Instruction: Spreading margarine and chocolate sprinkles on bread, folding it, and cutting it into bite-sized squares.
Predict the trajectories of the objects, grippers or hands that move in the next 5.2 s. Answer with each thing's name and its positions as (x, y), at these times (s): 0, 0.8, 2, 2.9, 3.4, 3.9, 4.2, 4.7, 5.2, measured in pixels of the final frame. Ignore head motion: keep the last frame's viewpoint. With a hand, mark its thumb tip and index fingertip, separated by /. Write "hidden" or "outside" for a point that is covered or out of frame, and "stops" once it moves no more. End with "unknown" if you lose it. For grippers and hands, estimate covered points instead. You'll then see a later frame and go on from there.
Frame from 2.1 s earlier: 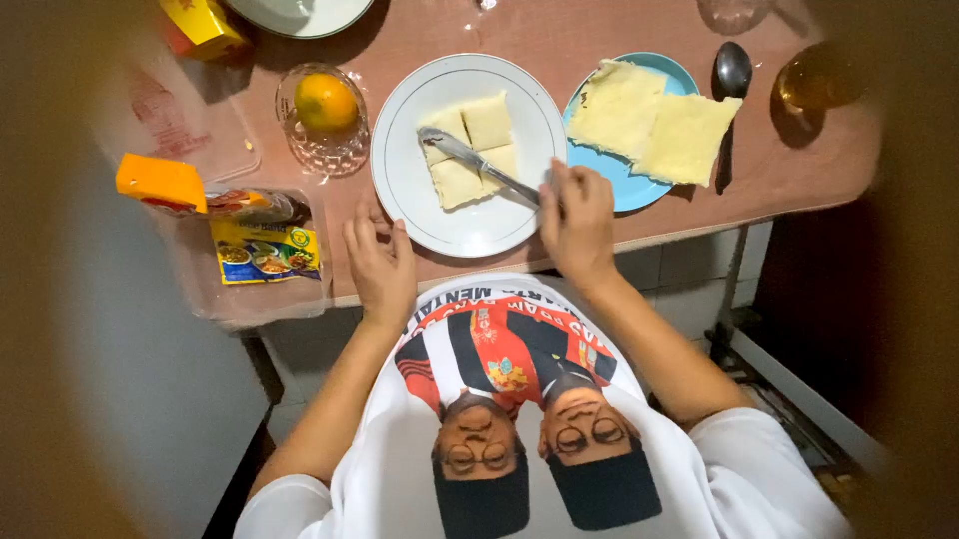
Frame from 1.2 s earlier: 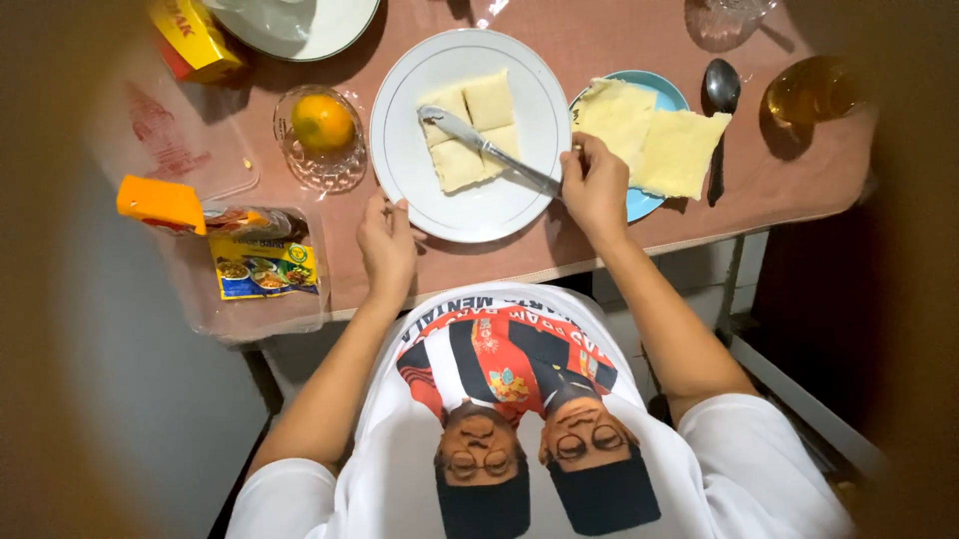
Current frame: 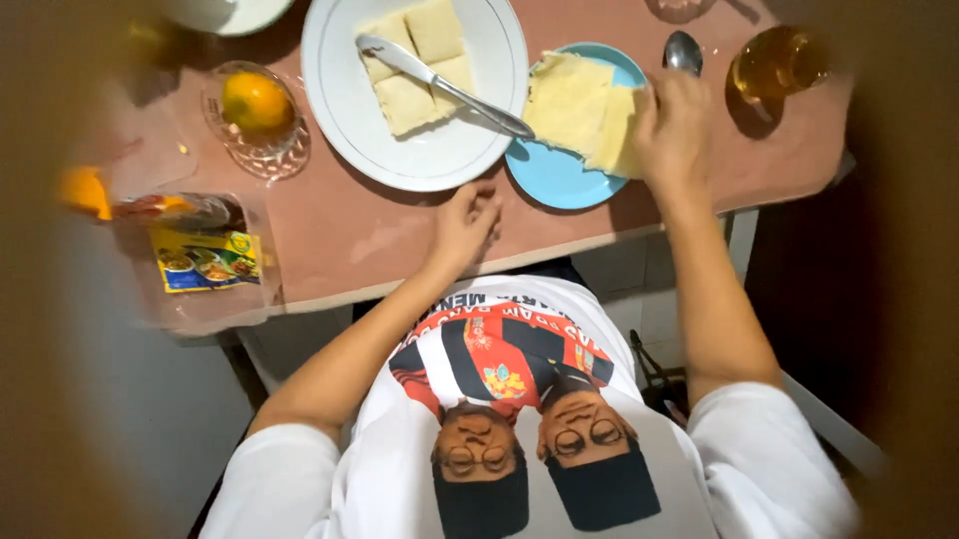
small blue plate with bread slices: (577, 127) (567, 146) (514, 154) (514, 154) (514, 154) (514, 154) (514, 154) (520, 131) (518, 157)
orange and brown Bella sprinkles bag: (135, 202) (135, 202) (115, 201) (105, 235) (330, 230) (603, 185) (598, 218) (621, 120) (592, 127)
left hand: (500, 202)/(497, 193) (525, 214)/(512, 221) (165, 223)/(115, 214) (99, 233)/(126, 224) (290, 132)/(314, 158) (551, 89)/(575, 120) (557, 125)/(573, 119) (471, 176)/(452, 171) (490, 217)/(463, 229)
right hand: (644, 93)/(650, 78) (609, 92)/(627, 62) (210, 205)/(198, 191) (223, 261)/(219, 250) (395, 289)/(384, 268) (606, 157)/(583, 156) (608, 187)/(575, 186) (648, 136)/(625, 115) (627, 128)/(617, 105)

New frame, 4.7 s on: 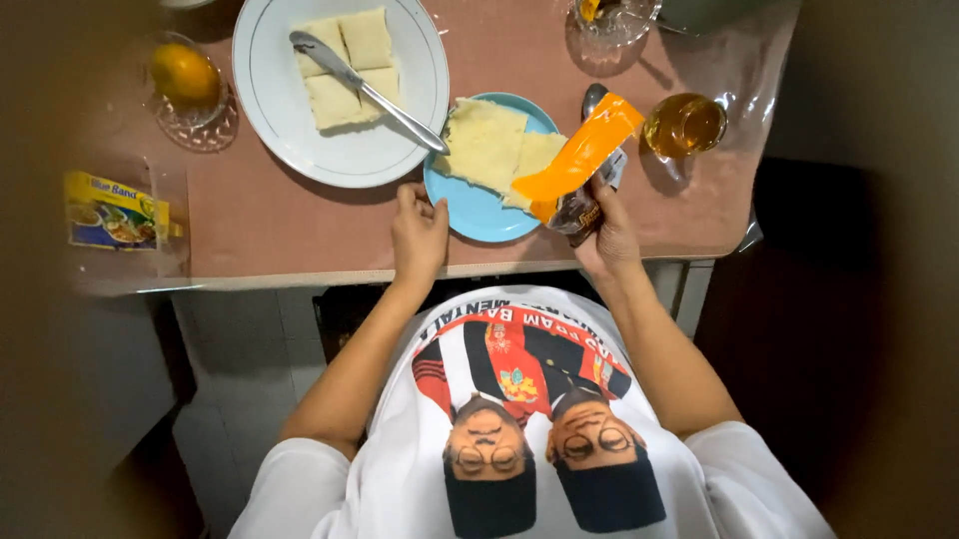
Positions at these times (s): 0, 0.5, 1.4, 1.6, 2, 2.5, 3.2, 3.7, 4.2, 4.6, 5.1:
small blue plate with bread slices: (491, 168) (487, 190) (486, 200) stops
orange and brown Bella sprinkles bag: (580, 172) (558, 174) (557, 174) (551, 175) (553, 169) (556, 162) (558, 160) (554, 159) (538, 155) (527, 161) (523, 171)
left hand: (444, 202)/(427, 194) (458, 240)/(432, 248) (506, 197)/(514, 143) (491, 161)/(486, 156) (486, 162)/(503, 131) (511, 153)/(504, 144) (506, 141)/(525, 121) (504, 140)/(519, 119) (490, 136)/(500, 116) (466, 142)/(478, 106) (461, 161)/(475, 132)
right hand: (599, 187)/(582, 167) (584, 179)/(576, 159) (575, 185)/(596, 156) (570, 191)/(590, 161) (569, 186)/(592, 157) (571, 181)/(592, 154) (564, 184)/(579, 161) (563, 184)/(584, 158) (547, 179)/(568, 154) (529, 180)/(544, 157) (528, 193)/(543, 170)

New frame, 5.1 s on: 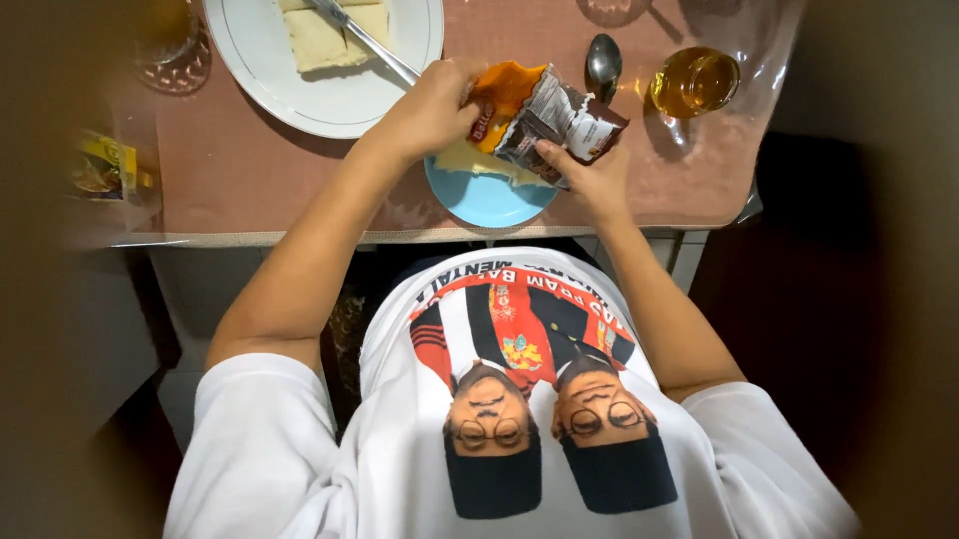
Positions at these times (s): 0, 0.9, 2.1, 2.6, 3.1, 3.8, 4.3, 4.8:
orange and brown Bella sprinkles bag: (539, 120) (570, 138) (577, 106) (553, 110) (530, 95) (524, 125) (523, 135) (526, 142)
left hand: (473, 106)/(490, 76) (510, 123)/(533, 93) (516, 86)/(522, 70) (493, 97)/(500, 79) (465, 78)/(483, 50) (454, 125)/(471, 96) (457, 139)/(477, 107) (458, 143)/(474, 118)
right hand: (543, 145)/(559, 122) (574, 162)/(591, 137) (579, 130)/(602, 109) (560, 133)/(586, 106) (534, 118)/(556, 95) (526, 150)/(545, 124) (525, 162)/(547, 130) (530, 167)/(546, 143)

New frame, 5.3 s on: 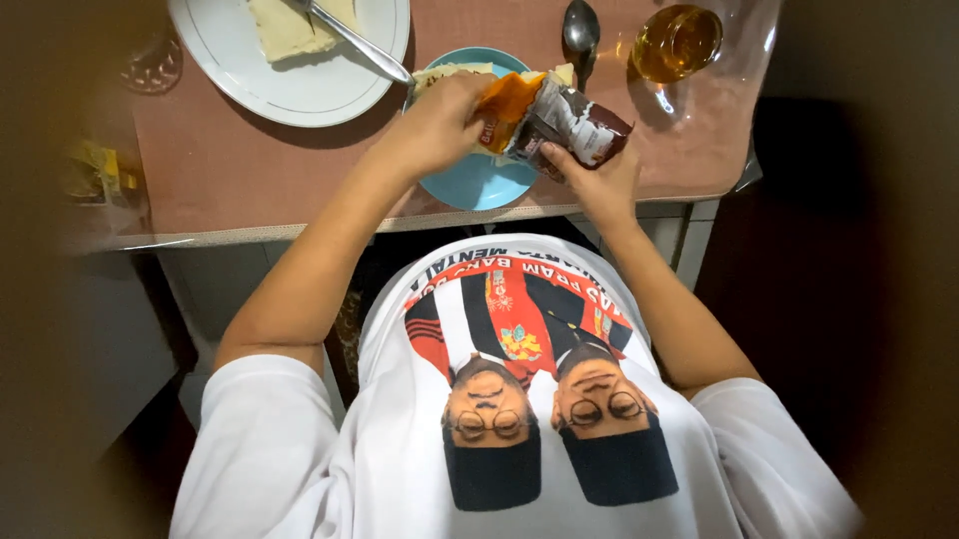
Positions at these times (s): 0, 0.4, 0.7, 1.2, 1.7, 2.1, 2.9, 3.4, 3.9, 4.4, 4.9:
metal table knife: (333, 22) (333, 22) (333, 22) (333, 22) (333, 22) (333, 22) (333, 22) (333, 22) (347, 18) (358, 14) (479, 81)
orange and brown Bella sprinkles bag: (545, 120) (562, 119) (554, 110) (549, 82) (542, 93) (512, 114) (480, 137) (396, 141) (320, 161) (309, 145) (324, 146)
left hand: (479, 121)/(497, 93) (495, 113)/(514, 82) (494, 104)/(513, 74) (484, 77)/(489, 51) (495, 55)/(478, 48) (502, 73)/outside (465, 127)/(473, 100) (331, 97)/(358, 86) (231, 115)/(278, 125) (219, 111)/(269, 122) (244, 104)/(287, 115)
right hand: (547, 147)/(568, 127) (562, 144)/(581, 123) (558, 139)/(574, 119) (551, 110)/(571, 90) (565, 107)/(568, 79) (556, 104)/(524, 102) (504, 124)/(471, 146) (443, 92)/(416, 134) (377, 82)/(379, 45) (413, 67)/(388, 16) (506, 120)/(502, 94)

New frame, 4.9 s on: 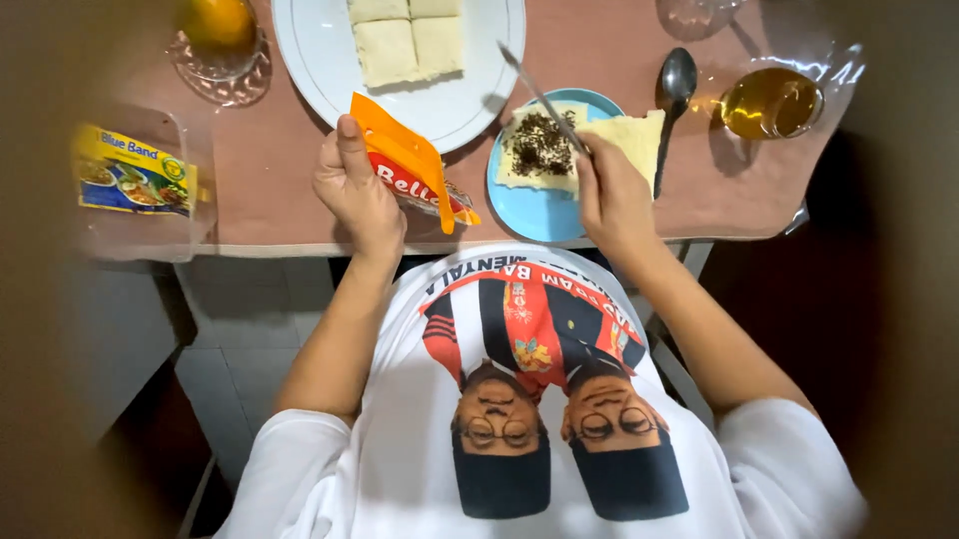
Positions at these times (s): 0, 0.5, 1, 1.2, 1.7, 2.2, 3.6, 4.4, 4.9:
metal table knife: (554, 117) (559, 177) (540, 177) (529, 182) (543, 183) (559, 181) (563, 177) (573, 155) (564, 158)
left hand: (342, 128)/(374, 138) (352, 125)/(382, 138) (351, 133)/(383, 148) (351, 134)/(383, 148) (353, 135)/(385, 149) (360, 135)/(389, 152) (366, 136)/(396, 151) (364, 134)/(390, 150) (363, 134)/(388, 147)
right hand: (582, 160)/(582, 135) (593, 224)/(578, 182) (574, 225)/(553, 182) (571, 232)/(539, 188) (583, 228)/(552, 188) (581, 207)/(571, 183) (587, 198)/(575, 183) (599, 179)/(591, 157) (591, 180)/(585, 158)

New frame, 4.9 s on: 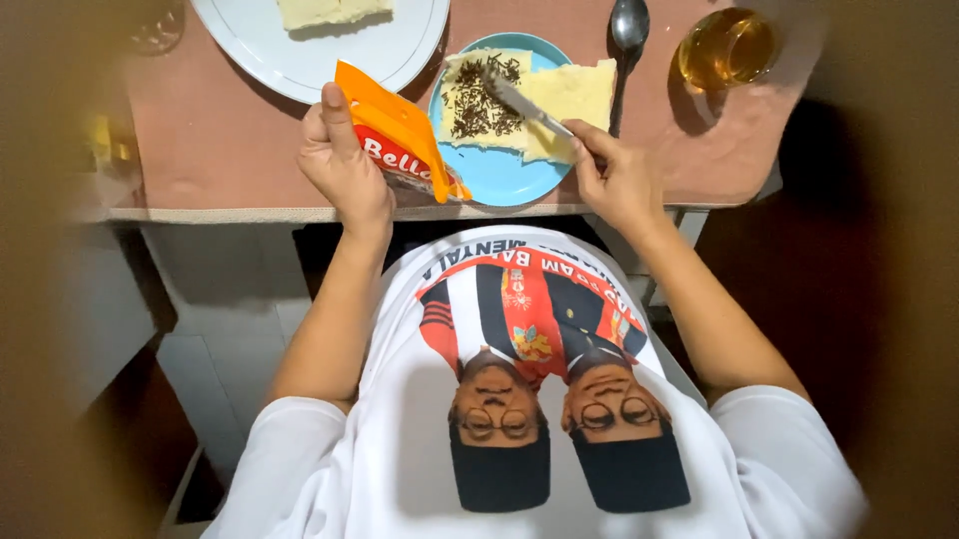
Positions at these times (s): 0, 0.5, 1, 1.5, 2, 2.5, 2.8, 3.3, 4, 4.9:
metal table knife: (550, 121) (549, 118) (520, 141) (521, 142) (528, 108) outside outside outside stops
orange and brown Bella sprinkles bag: (394, 139) (396, 137) (400, 139) (395, 138) (393, 136) (387, 136) (401, 134) (415, 126) (602, 132) (637, 128)
left hand: (327, 98)/(358, 112) (329, 96)/(363, 114) (333, 96)/(366, 110) (329, 94)/(362, 109) (324, 93)/(359, 117) (315, 95)/(353, 112) (328, 87)/(362, 117) (345, 72)/(371, 114) (585, 49)/(593, 86) (578, 103)/(598, 87)
right hand: (579, 144)/(573, 121) (574, 142)/(568, 131) (548, 158)/(546, 150) (550, 164)/(548, 156) (565, 134)/(566, 120) (486, 48)/(468, 0) (476, 26)/outside (460, 20)/outside (612, 148)/(568, 154) (644, 157)/(648, 120)

